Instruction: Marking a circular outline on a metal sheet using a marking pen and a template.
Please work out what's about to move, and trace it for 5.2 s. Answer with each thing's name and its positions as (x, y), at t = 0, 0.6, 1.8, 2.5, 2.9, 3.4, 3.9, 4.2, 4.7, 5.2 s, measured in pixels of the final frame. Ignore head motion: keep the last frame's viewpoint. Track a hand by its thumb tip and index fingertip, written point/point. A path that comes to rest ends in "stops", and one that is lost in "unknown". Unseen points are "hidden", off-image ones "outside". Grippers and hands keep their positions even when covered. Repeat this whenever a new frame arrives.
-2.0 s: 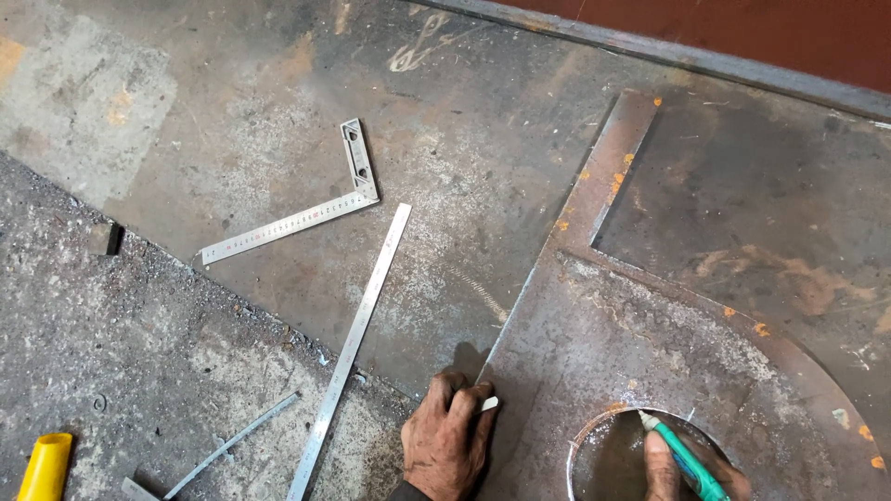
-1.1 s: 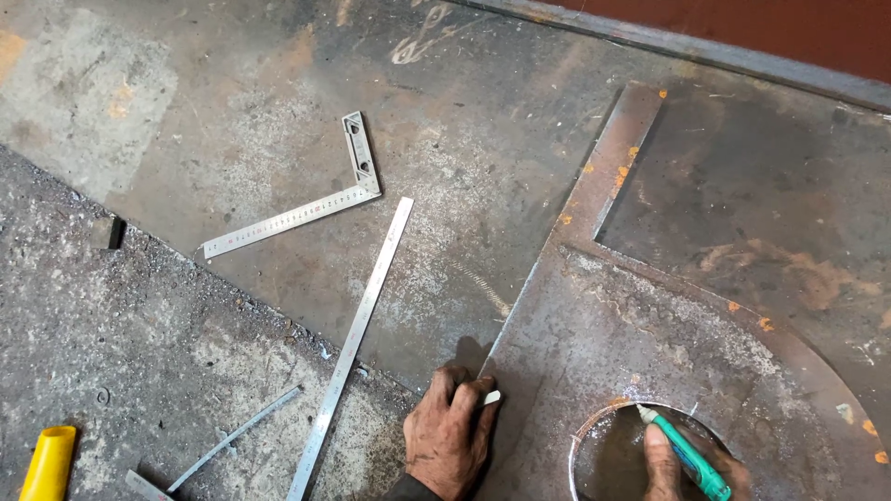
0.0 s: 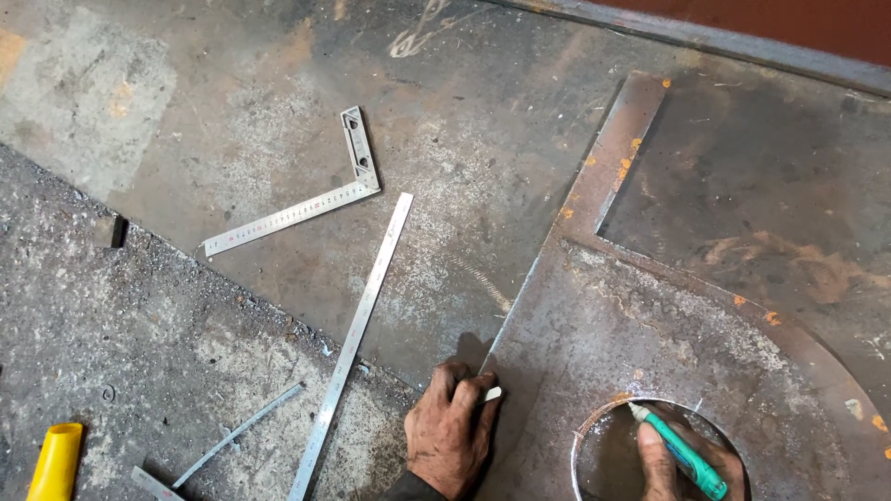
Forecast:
green marking pen: (681, 451) (679, 446) (675, 441) (674, 443) (671, 441) (665, 442) (664, 442) (662, 442) (659, 441) (654, 440)
right hand: (653, 427)/(670, 429) (644, 426)/(655, 425) (643, 422)/(658, 425) (644, 422)/(664, 427) (643, 422)/(656, 421) (632, 423)/(641, 412) (633, 422)/(644, 424) (629, 422)/(636, 420) (632, 422)/(641, 423) (624, 424)/(637, 420)

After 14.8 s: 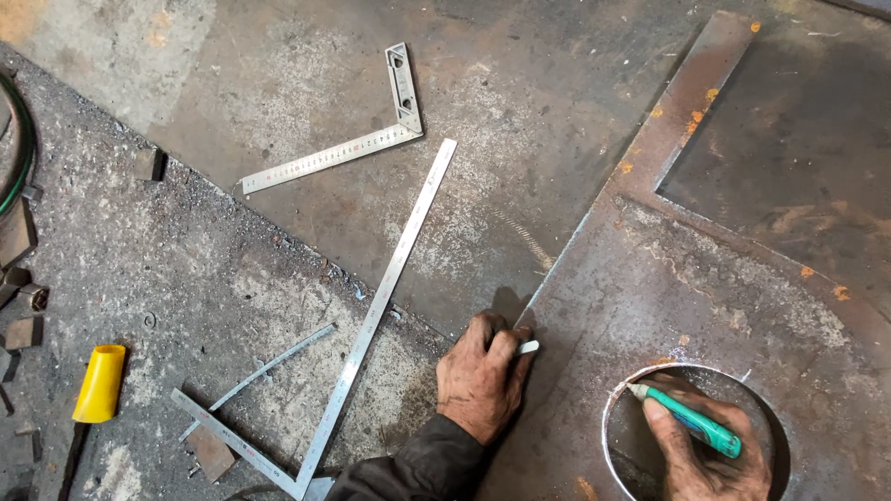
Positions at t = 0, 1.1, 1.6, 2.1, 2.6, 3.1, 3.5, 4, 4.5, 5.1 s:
green marking pen: (686, 419) (684, 419) (681, 419) (679, 419) (675, 428) (795, 442) (782, 435) (783, 435) (790, 440) (780, 434)
right hand: (650, 407)/(667, 399) (654, 412)/(668, 403) (646, 412)/(657, 404) (646, 413)/(659, 399) (639, 426)/(651, 408) (758, 414)/(790, 432) (747, 409)/(779, 425) (747, 404)/(778, 423) (753, 406)/(783, 426) (744, 405)/(774, 421)

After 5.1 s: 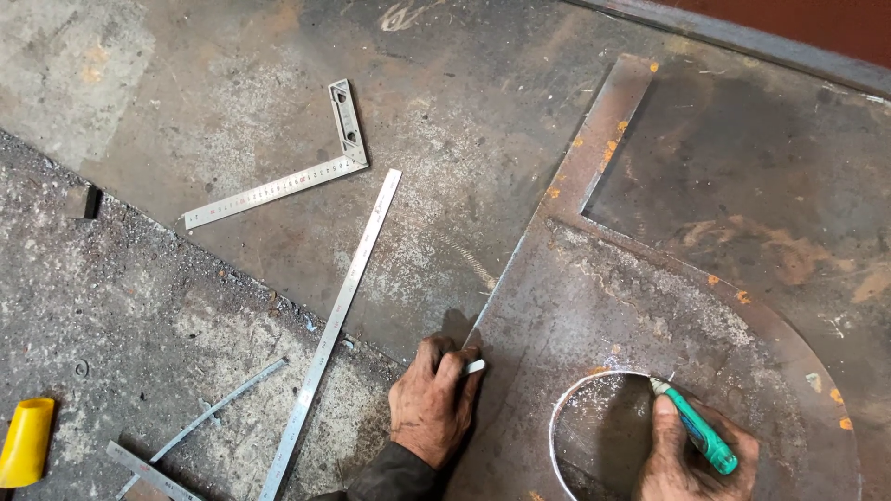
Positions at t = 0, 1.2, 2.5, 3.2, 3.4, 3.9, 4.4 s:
green marking pen: (696, 424) (706, 429) (714, 430) (720, 433) (723, 433) (714, 430) (715, 430)
right hand: (666, 402)/(691, 414) (674, 404)/(698, 416) (679, 403)/(707, 416) (688, 410)/(725, 420) (692, 406)/(728, 419) (681, 405)/(710, 415) (686, 407)/(712, 419)

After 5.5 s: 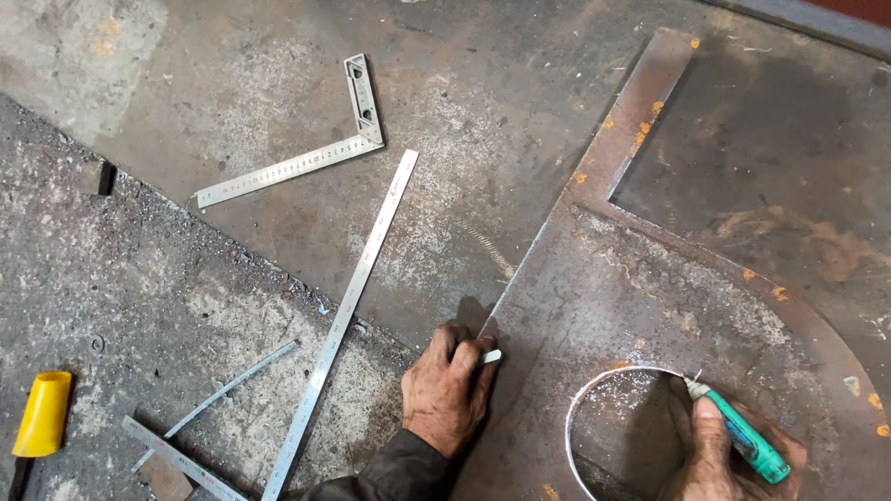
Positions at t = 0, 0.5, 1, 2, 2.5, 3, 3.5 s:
green marking pen: (739, 431) (719, 423) (697, 414) (699, 415) (691, 414) stops
right hand: (710, 404)/(737, 414) (687, 401)/(712, 412) (669, 394)/(692, 400) (673, 394)/(693, 401) (662, 395)/(685, 400) stops

